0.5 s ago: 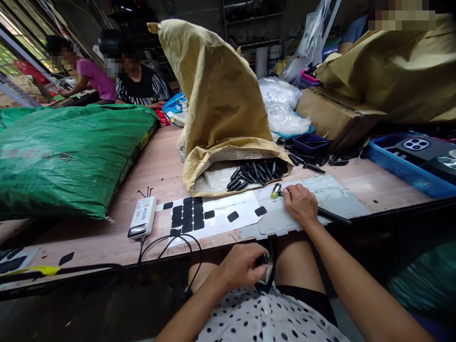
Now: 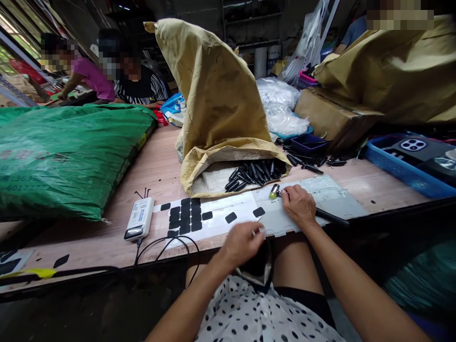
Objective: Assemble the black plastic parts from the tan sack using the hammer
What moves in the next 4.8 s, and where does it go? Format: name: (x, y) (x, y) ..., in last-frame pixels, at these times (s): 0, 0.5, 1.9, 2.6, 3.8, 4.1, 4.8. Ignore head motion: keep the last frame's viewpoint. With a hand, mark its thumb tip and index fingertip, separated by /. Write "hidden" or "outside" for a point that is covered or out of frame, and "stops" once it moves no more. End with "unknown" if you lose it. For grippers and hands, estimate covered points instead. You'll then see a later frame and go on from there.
small hammer with black handle: (308, 207) (308, 207) (278, 223) (303, 215) (314, 211) stops
black plastic pen-shaped part: hidden (230, 182) (241, 210) (242, 212) stops
left hand: (259, 233)/(263, 231) (231, 186)/(232, 181) (245, 215)/(245, 213) (243, 216)/(245, 210) (243, 213)/(246, 213) (243, 213)/(245, 214) (245, 217)/(245, 214)
right hand: (284, 191)/(285, 193) (284, 191)/(285, 193) (254, 213)/(246, 207) (278, 201)/(274, 194) (248, 216)/(250, 217) (247, 215)/(250, 220) (283, 196)/(284, 193)

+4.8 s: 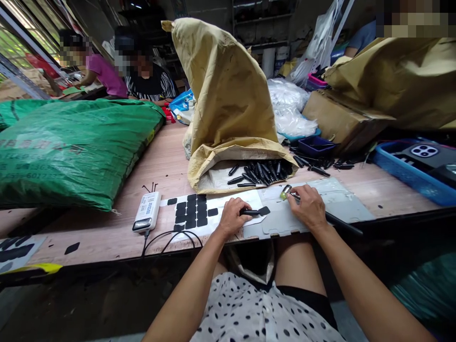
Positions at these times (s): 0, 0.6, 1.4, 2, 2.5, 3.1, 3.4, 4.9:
small hammer with black handle: (321, 212) (322, 212) (322, 211) (321, 211) (288, 221) (293, 224) (315, 215) (319, 214)
black plastic pen-shaped part: hidden hidden (236, 180) (250, 211) (248, 209) (248, 211) (248, 210) (250, 207)
left hand: (251, 215)/(251, 212) (263, 257)/(268, 253) (234, 183)/(235, 179) (251, 215)/(252, 209) (250, 213)/(251, 208) (248, 213)/(250, 209) stops
right hand: (289, 196)/(290, 193) (292, 194)/(294, 194) (292, 193)/(294, 194) (294, 195)/(295, 195) (263, 210)/(256, 204) (269, 209)/(262, 203) (288, 198)/(284, 193) (250, 211)/(258, 214)

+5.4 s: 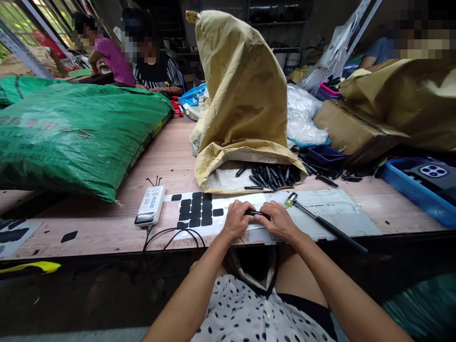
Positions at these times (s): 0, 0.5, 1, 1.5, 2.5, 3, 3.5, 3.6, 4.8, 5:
small hammer with black handle: (326, 223) (326, 223) (326, 223) (326, 223) (326, 223) (325, 222) (323, 223) (311, 222) (321, 219) (320, 218)
black plastic pen-shaped part: hidden hidden hidden hidden (255, 187) (247, 181) (255, 215) stops
left hand: (253, 215)/(255, 213) (254, 217)/(255, 214) (253, 217)/(254, 215) (253, 218)/(255, 215) (259, 190)/(256, 188) (248, 186)/(246, 184) (255, 218)/(253, 213) stops
right hand: (256, 216)/(262, 220) (259, 220)/(263, 220) (260, 217)/(263, 220) (272, 217)/(271, 212) (275, 215)/(274, 212) (287, 208)/(284, 204) (304, 209)/(302, 208) (294, 210)/(290, 207) (301, 205)/(297, 200) (302, 205)/(299, 201)

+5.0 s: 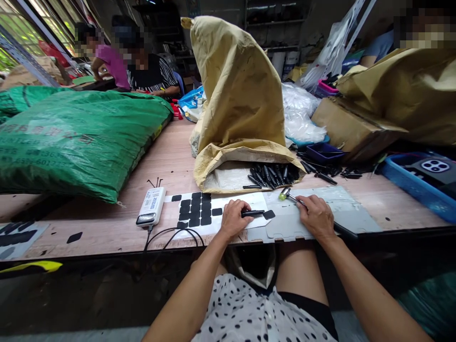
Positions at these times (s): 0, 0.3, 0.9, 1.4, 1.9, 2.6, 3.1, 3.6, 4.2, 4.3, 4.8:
small hammer with black handle: (318, 216) (318, 215) (317, 214) (317, 214) (318, 215) (290, 227) (294, 233) (313, 216) stops
black plastic pen-shaped part: (252, 213) (252, 213) (263, 264) hidden hidden hidden hidden hidden hidden hidden hidden
black plastic pen-shaped part: hidden hidden hidden (251, 180) (252, 206) (248, 212) (248, 212) (248, 212) (247, 213) (248, 213) (272, 257)
left hand: (251, 217)/(250, 212) (250, 217)/(249, 212) (263, 276)/(264, 265) (252, 185)/(252, 184) (253, 208)/(252, 205) (250, 215)/(251, 211) (249, 216)/(250, 211) (249, 217)/(249, 212) (247, 216)/(248, 211) (247, 217)/(248, 212) (272, 259)/(272, 255)
right hand: (300, 203)/(297, 199) (299, 203)/(298, 200) (299, 204)/(297, 200) (299, 203)/(297, 200) (299, 203)/(297, 199) (273, 217)/(262, 206) (277, 220)/(266, 210) (293, 207)/(289, 202) stops

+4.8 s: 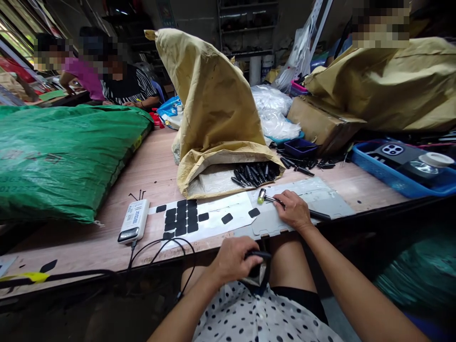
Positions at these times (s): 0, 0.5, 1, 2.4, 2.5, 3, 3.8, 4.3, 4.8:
small hammer with black handle: (295, 207) (295, 207) (294, 207) (269, 224) (273, 224) (290, 211) (295, 205) stops
black plastic pen-shaped part: hidden hidden (238, 183) (231, 211) (237, 211) (238, 210) (237, 211) (260, 267) hidden
left hand: (258, 256)/(259, 252) (248, 207)/(248, 205) (237, 186)/(236, 184) (239, 215)/(235, 211) (239, 215)/(236, 210) (237, 215)/(235, 210) (236, 215)/(234, 211) (256, 273)/(257, 267) (236, 188)/(239, 182)
right hand: (276, 202)/(273, 199) (276, 202)/(274, 199) (276, 201)/(274, 199) (254, 216)/(242, 209) (257, 216)/(245, 207) (273, 200)/(267, 194) (276, 198)/(274, 195) stops

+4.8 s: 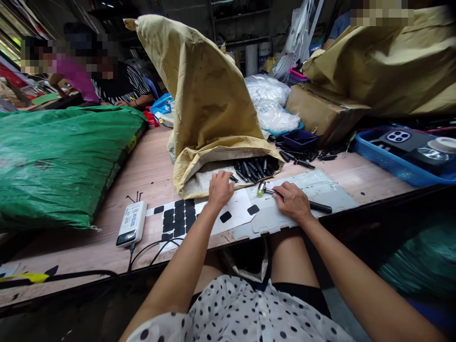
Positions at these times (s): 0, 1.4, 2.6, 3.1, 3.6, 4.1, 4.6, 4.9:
small hammer with black handle: (295, 199) (271, 213) (292, 202) stops
black plastic pen-shaped part: (232, 178) (237, 208) (239, 208) (241, 211) hidden hidden hidden hidden
black plastic pen-shaped part: hidden hidden hidden hidden hidden hidden (240, 177) (236, 197)
left hand: (234, 185)/(237, 179) (240, 212)/(236, 207) (237, 214)/(237, 207) (242, 217)/(240, 213) (252, 269)/(252, 260) (239, 180)/(242, 173) (240, 182)/(239, 179) (239, 200)/(235, 197)
right hand: (276, 194)/(274, 191) (253, 206)/(242, 198) (273, 197)/(269, 193) stops

